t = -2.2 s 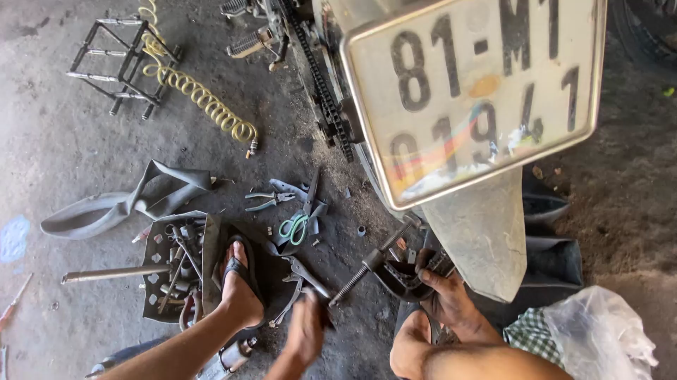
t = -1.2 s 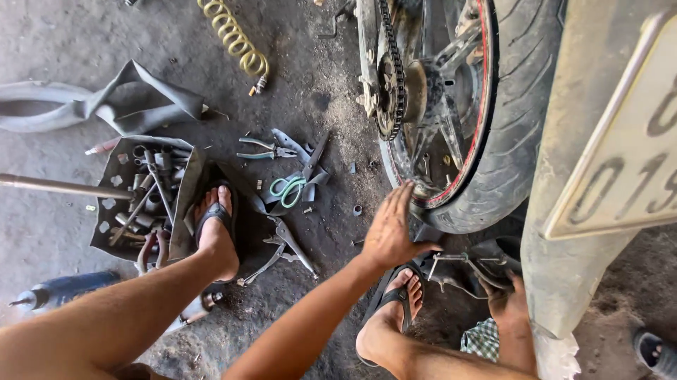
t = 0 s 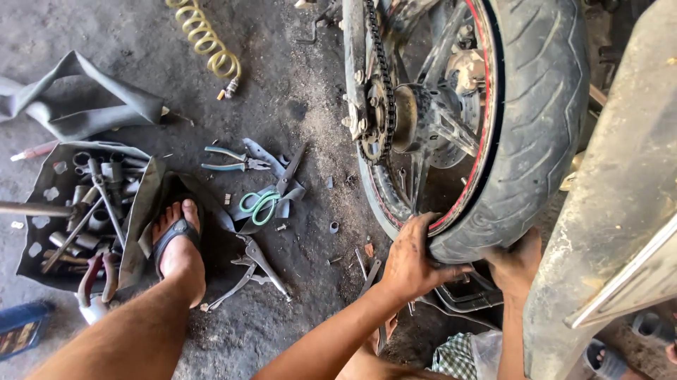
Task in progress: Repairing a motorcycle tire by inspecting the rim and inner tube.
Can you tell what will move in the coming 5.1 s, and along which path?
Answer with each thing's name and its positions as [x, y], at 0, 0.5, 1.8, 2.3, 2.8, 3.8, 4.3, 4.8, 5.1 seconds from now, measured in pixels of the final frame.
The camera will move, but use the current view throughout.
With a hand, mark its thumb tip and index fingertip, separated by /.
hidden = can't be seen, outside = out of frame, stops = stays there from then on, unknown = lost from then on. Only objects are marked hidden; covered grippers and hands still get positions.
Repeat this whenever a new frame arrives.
motorcycle rear wheel with red rim stripe: [460, 118] [455, 115] [474, 115] [467, 119] [463, 122] [435, 121] stops
yellow coiled air hose: [205, 42] [205, 42] [205, 42] [205, 42] [205, 42] [205, 42] [191, 9] [215, 46] outside
left hand: [465, 273]/[436, 215] [461, 271]/[442, 212] [488, 268]/[459, 210] [510, 255]/[474, 198] [438, 254]/[414, 213] [266, 143]/[266, 139] [241, 116]/[237, 109] [291, 274]/[300, 259] [332, 236]/[334, 225]
right hand: [473, 242]/[498, 212] [496, 236]/[510, 201] [461, 275]/[483, 241] [474, 265]/[482, 251] [492, 254]/[510, 219] unknown

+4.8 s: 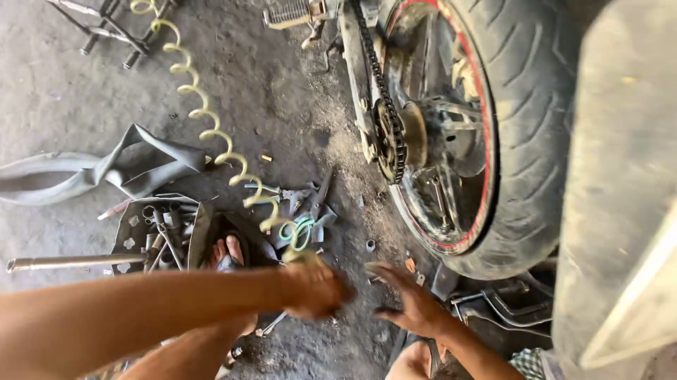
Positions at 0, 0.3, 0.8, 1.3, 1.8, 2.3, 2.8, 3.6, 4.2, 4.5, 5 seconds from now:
yellow coiled air hose: [222, 148] [265, 156] [270, 149] [269, 155] [262, 149] [287, 217] [250, 220] [237, 218] [267, 227] [275, 227] [254, 236]
left hand: [340, 307]/[347, 288] [374, 271]/[375, 257] [357, 267]/[362, 257] [353, 258]/[355, 242] [355, 254]/[368, 216] [265, 170]/[289, 145] [278, 244]/[275, 246] [304, 245]/[321, 229] [300, 240]/[316, 228] [316, 241]/[330, 239] [285, 236]/[277, 241]
right hand: [374, 311]/[369, 269] [374, 294]/[365, 278] [383, 275]/[371, 269] [378, 267]/[369, 255] [402, 263]/[393, 245] [414, 348]/[407, 338] [401, 276]/[404, 257] [343, 309]/[343, 309] [313, 285]/[312, 291] [318, 257]/[326, 280] [328, 279]/[330, 293]

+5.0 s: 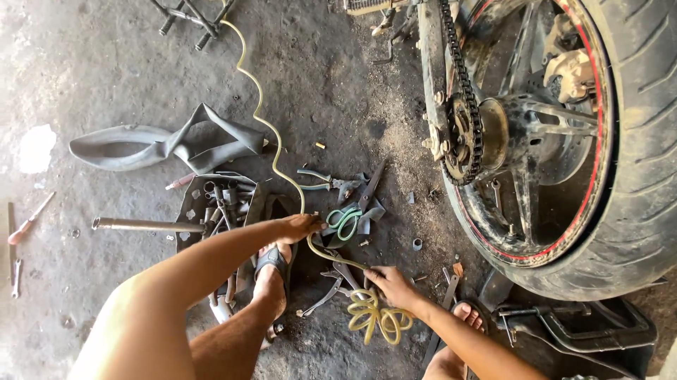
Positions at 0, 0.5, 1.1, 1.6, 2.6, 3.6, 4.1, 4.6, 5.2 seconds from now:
yellow coiled air hose: [307, 222] [306, 223] [305, 225] [296, 233] [361, 267] [352, 244] [336, 254] [273, 196] [362, 253]
left hand: [327, 226]/[319, 229] [317, 221]/[316, 224] [317, 223]/[310, 226] [301, 233]/[301, 226] [361, 263]/[365, 252] [426, 276]/[425, 269] [429, 295]/[434, 250] [410, 206]/[405, 211] [370, 194]/[373, 206]
right hand: [367, 274]/[367, 288] [369, 282]/[369, 292] [370, 271]/[373, 267] [356, 291]/[351, 289] [398, 261]/[397, 259] [438, 276]/[426, 284] [449, 296]/[441, 260] [457, 257]/[462, 252] [390, 214]/[397, 207]

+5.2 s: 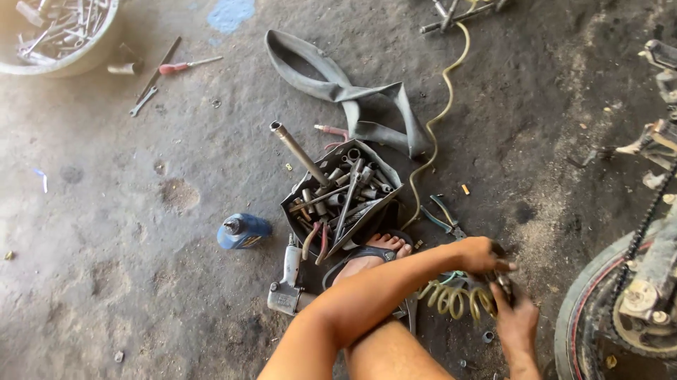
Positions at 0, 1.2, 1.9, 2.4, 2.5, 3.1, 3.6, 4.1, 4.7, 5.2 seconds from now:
yellow coiled air hose: [444, 298] [443, 303] [437, 298] [456, 287] [465, 288] [472, 320] [481, 318] [482, 318] stops
teal-handled pliers: [449, 222] [449, 222] [455, 231] outside outside outside outside [466, 379] [478, 373] [480, 374]
left hand: [515, 267]/[496, 273] [453, 308]/[447, 303] [437, 347]/[426, 331] [436, 299]/[429, 286] [448, 297]/[440, 284] [463, 347]/[460, 336] [463, 322]/[463, 313] [473, 337]/[469, 329] [474, 345]/[478, 325] [466, 336]/[461, 335]
right hand: [496, 288]/[501, 286] [491, 254]/[493, 250] [449, 238]/[458, 231] [467, 379]/[466, 374] outside [445, 372]/[431, 375] [436, 374]/[443, 372] [446, 373]/[439, 372] [450, 373]/[450, 363] [453, 376]/[467, 362]

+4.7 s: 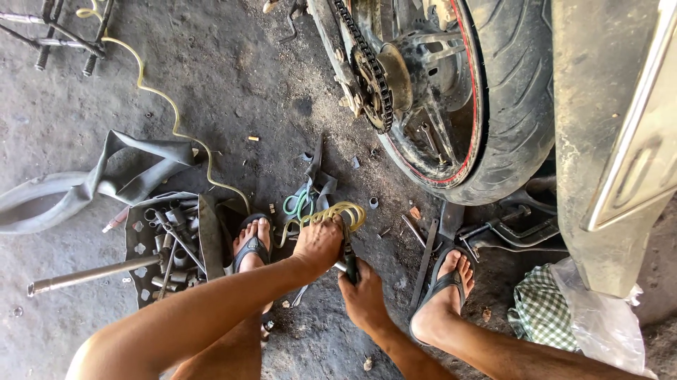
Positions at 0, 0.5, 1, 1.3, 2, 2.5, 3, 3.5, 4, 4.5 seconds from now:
yellow coiled air hose: [330, 215] [332, 213] [342, 206] [341, 206] [353, 206] [354, 207] [355, 205] [351, 201] stops
teal-handled pliers: [348, 259] [349, 258] [357, 249] [354, 251] [358, 246] stops
left hand: [343, 240]/[332, 226] [336, 240]/[334, 244] [344, 232]/[339, 211] [345, 220]/[339, 233] [352, 230]/[344, 222] [353, 214]/[345, 224] [355, 221]/[348, 220] [346, 216]/[343, 220] [355, 218]/[350, 218] [342, 222]/[343, 208]
right hand: [342, 278]/[340, 271] [349, 275]/[345, 258] [349, 268]/[343, 265] [348, 269]/[346, 273] [348, 267]/[349, 267] [350, 263]/[351, 262] stops

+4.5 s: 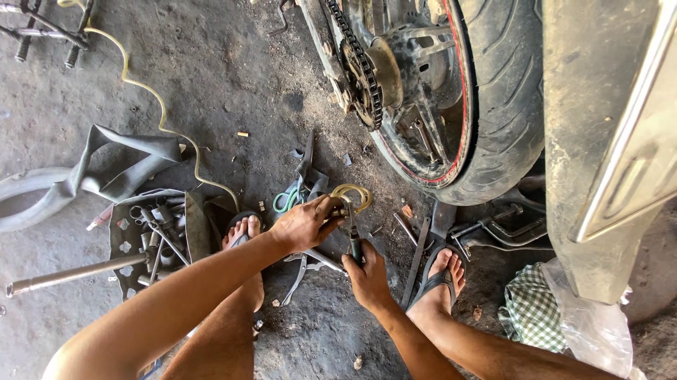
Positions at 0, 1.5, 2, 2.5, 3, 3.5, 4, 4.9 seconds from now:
left hand: [337, 220]/[338, 206] [347, 219]/[342, 205] [347, 208]/[342, 218] [347, 216]/[341, 215] [343, 226]/[342, 214] [339, 223]/[338, 218] [341, 226]/[331, 223] [338, 229]/[335, 226]

